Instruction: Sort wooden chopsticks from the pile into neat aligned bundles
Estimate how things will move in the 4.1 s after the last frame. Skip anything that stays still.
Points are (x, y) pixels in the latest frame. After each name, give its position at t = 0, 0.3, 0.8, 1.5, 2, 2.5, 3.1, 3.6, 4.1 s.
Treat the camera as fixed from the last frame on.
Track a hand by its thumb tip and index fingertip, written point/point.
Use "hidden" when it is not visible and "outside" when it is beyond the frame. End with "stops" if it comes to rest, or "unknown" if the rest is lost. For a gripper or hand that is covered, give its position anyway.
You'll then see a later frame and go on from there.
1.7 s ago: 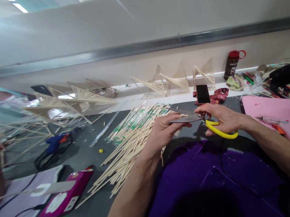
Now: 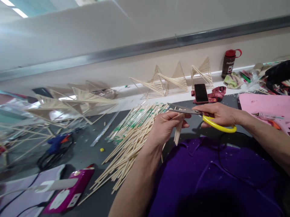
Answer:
scissors with yellow and red handles: (203, 115) (203, 114) (205, 109) (198, 116) stops
small bundle of wooden chopsticks: (179, 127) (180, 129) (180, 128) (171, 118) (170, 118) (170, 118) (169, 119) (170, 121) (169, 118)
left hand: (187, 116)/(187, 118) (187, 115)/(186, 116) (187, 112)/(186, 114) (181, 113)/(181, 113) (179, 112)/(180, 113) (179, 113)/(179, 116) (178, 112)/(179, 112) (178, 113)/(181, 113) (178, 112)/(180, 114)
right hand: (200, 127)/(191, 117) (201, 125)/(194, 118) (204, 121)/(196, 112) (196, 126)/(190, 114) (198, 123)/(188, 112) (196, 123)/(189, 113) (193, 131)/(189, 113) (197, 125)/(188, 113) (197, 125)/(190, 113)

